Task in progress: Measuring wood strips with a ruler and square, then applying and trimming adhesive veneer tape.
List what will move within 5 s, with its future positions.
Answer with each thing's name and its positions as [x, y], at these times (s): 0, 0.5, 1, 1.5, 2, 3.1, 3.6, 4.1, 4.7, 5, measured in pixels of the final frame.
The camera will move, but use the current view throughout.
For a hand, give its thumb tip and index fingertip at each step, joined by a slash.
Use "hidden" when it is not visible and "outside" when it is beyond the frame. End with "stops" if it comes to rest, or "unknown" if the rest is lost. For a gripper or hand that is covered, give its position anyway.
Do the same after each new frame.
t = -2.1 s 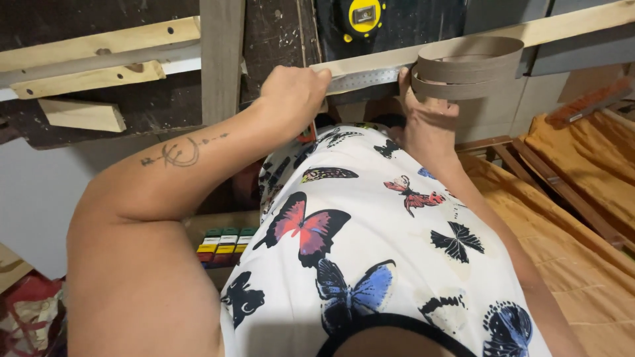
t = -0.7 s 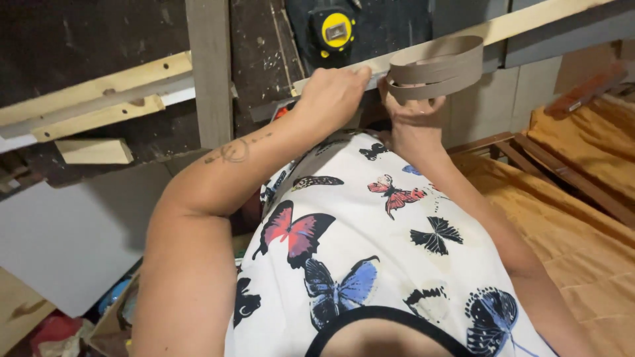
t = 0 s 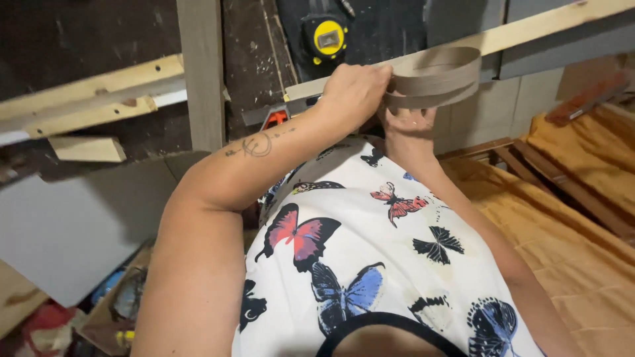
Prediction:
gray-brown veneer tape strip: [431, 77] [435, 79] [439, 75] [441, 73] [438, 75] [436, 76] [419, 67] [462, 58] [411, 63] [438, 72]
combination square with orange head and steel ruler: [293, 109] [295, 112] [300, 109] [302, 107] [302, 110] [301, 115] [301, 117] [244, 108] [235, 74] [235, 74]
silver and black utility knife: hidden hidden [323, 103] [320, 97] [318, 105] hidden [167, 75] stops
left hand: [374, 85]/[378, 85] [384, 83]/[389, 89] [381, 87]/[392, 85] [383, 81]/[392, 82] [378, 96]/[383, 86] unknown
right hand: [381, 128]/[379, 94] [385, 129]/[383, 107] [367, 138]/[381, 99] [373, 140]/[383, 105] [370, 141]/[382, 106] [380, 95]/[383, 77] [373, 83]/[385, 71] [408, 79]/[420, 74] [410, 65]/[428, 72] [438, 45]/[446, 50]

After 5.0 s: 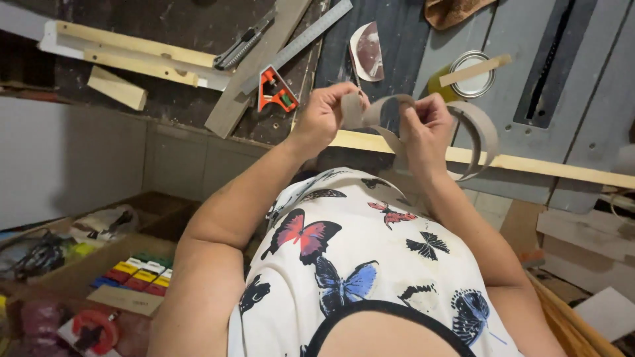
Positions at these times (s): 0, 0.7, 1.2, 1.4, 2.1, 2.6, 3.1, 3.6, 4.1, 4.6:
gray-brown veneer tape strip: [397, 114] [352, 168] [301, 144] [315, 167] [331, 120] [382, 111] [359, 142] [354, 136] [347, 136] [364, 135]
left hand: [365, 97]/[366, 107] [361, 123]/[350, 152] [268, 81]/[295, 84] [279, 86]/[296, 82] [322, 73]/[334, 81] [328, 129]/[330, 122] [322, 132]/[335, 134] [304, 124]/[319, 121] [287, 124]/[289, 116] [340, 114]/[330, 81]
right hand: [403, 108]/[407, 113] [365, 120]/[367, 127] [319, 137]/[313, 102] [317, 126]/[323, 131] [330, 102]/[338, 97] [392, 111]/[387, 101] [385, 140]/[382, 131] [358, 150]/[358, 135] [374, 146]/[359, 138] [384, 142]/[376, 140]

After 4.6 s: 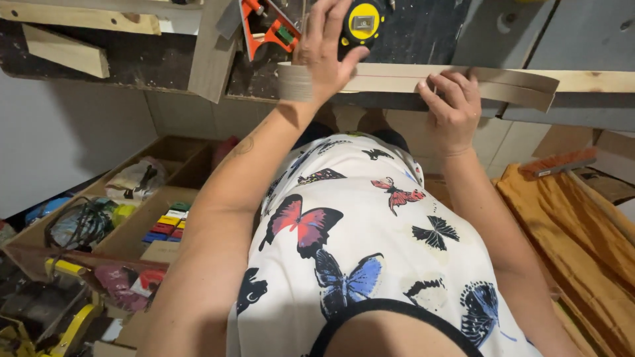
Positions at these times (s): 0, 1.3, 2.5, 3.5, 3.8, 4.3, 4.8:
gray-brown veneer tape strip: [402, 78] [406, 82] [388, 75] [404, 78] [402, 80] [386, 78] [385, 79]
combination square with orange head and steel ruler: [264, 22] [325, 68] [295, 104] [351, 104] [348, 101] [329, 101] [325, 97]
left hand: [365, 46]/[348, 0] [335, 65]/[353, 75] [257, 96]/[288, 86] [307, 104]/[317, 94] [301, 105]/[315, 90] [306, 120]/[289, 85] [323, 151]/[316, 98]
right hand: [431, 86]/[420, 84] [429, 88]/[422, 92] [424, 86]/[421, 86] [427, 99]/[433, 90] [428, 92]/[426, 94] [424, 94]/[417, 94] [422, 91]/[415, 90]

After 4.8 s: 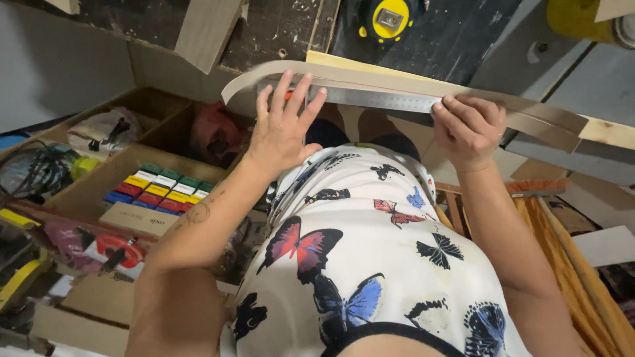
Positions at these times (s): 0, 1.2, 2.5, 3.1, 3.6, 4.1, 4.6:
gray-brown veneer tape strip: [402, 85] [437, 84] [432, 81] [434, 82] [419, 80] [408, 79] [413, 76]
combination square with orange head and steel ruler: [337, 96] [349, 86] [365, 85] [367, 84] [368, 84] [339, 84] [336, 81]
left hand: [320, 148]/[324, 92] [306, 110]/[314, 98] [299, 116]/[303, 109] [301, 111]/[305, 106] [304, 113]/[306, 102] outside outside
right hand: [438, 107]/[432, 105] [455, 104]/[452, 104] [435, 105]/[434, 104] [446, 112]/[441, 114] [415, 98]/[402, 95] [409, 98]/[401, 97] [414, 94]/[403, 94]

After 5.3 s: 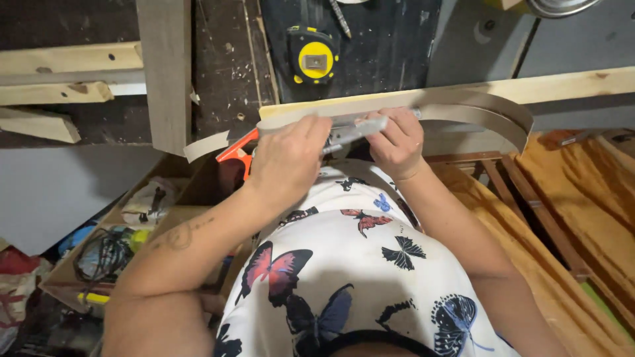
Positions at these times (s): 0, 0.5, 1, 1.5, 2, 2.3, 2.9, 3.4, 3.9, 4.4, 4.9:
gray-brown veneer tape strip: [397, 101] [398, 100] [397, 104] [373, 113] [376, 111] [387, 110] [491, 85] [386, 116] [370, 113] [366, 104] [362, 103]
combination square with orange head and steel ruler: [248, 147] [245, 149] [344, 137] [342, 144] [319, 144] [278, 193] [611, 117] [340, 131] [239, 169] [303, 132] [291, 134]
silver and black utility knife: [342, 137] [334, 123] [337, 122] [342, 146] [320, 151] [256, 225] [528, 128] [324, 136] [321, 140] [296, 159] [275, 189]
left hand: [313, 142]/[325, 130] [308, 127]/[314, 122] [319, 134]/[322, 120] [325, 139]/[325, 150] [299, 159]/[302, 162] [268, 259]/[263, 245] [499, 173]/[565, 144] [319, 143]/[328, 140] [309, 135]/[308, 140] [277, 152]/[273, 156] [254, 174]/[261, 167]
right hand: [366, 121]/[361, 125] [371, 126]/[375, 119] [390, 118]/[394, 118] [391, 116]/[398, 119] [396, 112]/[396, 105] [394, 112]/[397, 107] [404, 107]/[401, 95] [399, 117]/[400, 113] [399, 119]/[398, 116] [410, 100]/[405, 112] [413, 102]/[410, 108]

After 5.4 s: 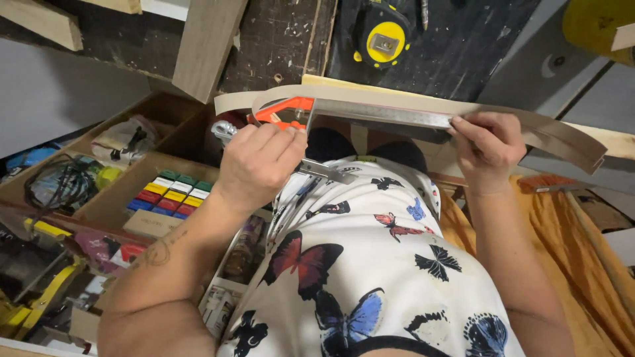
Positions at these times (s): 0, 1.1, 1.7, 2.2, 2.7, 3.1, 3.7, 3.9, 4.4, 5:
gray-brown veneer tape strip: [407, 102] [432, 104] [432, 104] [410, 100] [411, 100] [449, 102] stops
combination square with orange head and steel ruler: [337, 109] [349, 107] [349, 107] [340, 107] [341, 105] [389, 112] [323, 100] stops
silver and black utility knife: [306, 166] [308, 166] [308, 165] [308, 161] [305, 156] [383, 104] [432, 110] stops
left hand: [299, 128]/[298, 137] [297, 139]/[307, 135] [293, 141]/[308, 134] [299, 131]/[306, 133] [294, 134]/[303, 130] [378, 128]/[366, 91] [418, 109]/[404, 109] [415, 109]/[407, 110] [414, 112]/[407, 111] [412, 114]/[403, 111]
right hand: [456, 120]/[455, 121] [461, 119]/[464, 127] [462, 119]/[464, 124] [413, 140]/[427, 125] [451, 115]/[441, 120] [461, 118]/[446, 112] [457, 115]/[442, 114] [458, 118]/[442, 114] [455, 114]/[440, 113] [451, 127]/[437, 120]

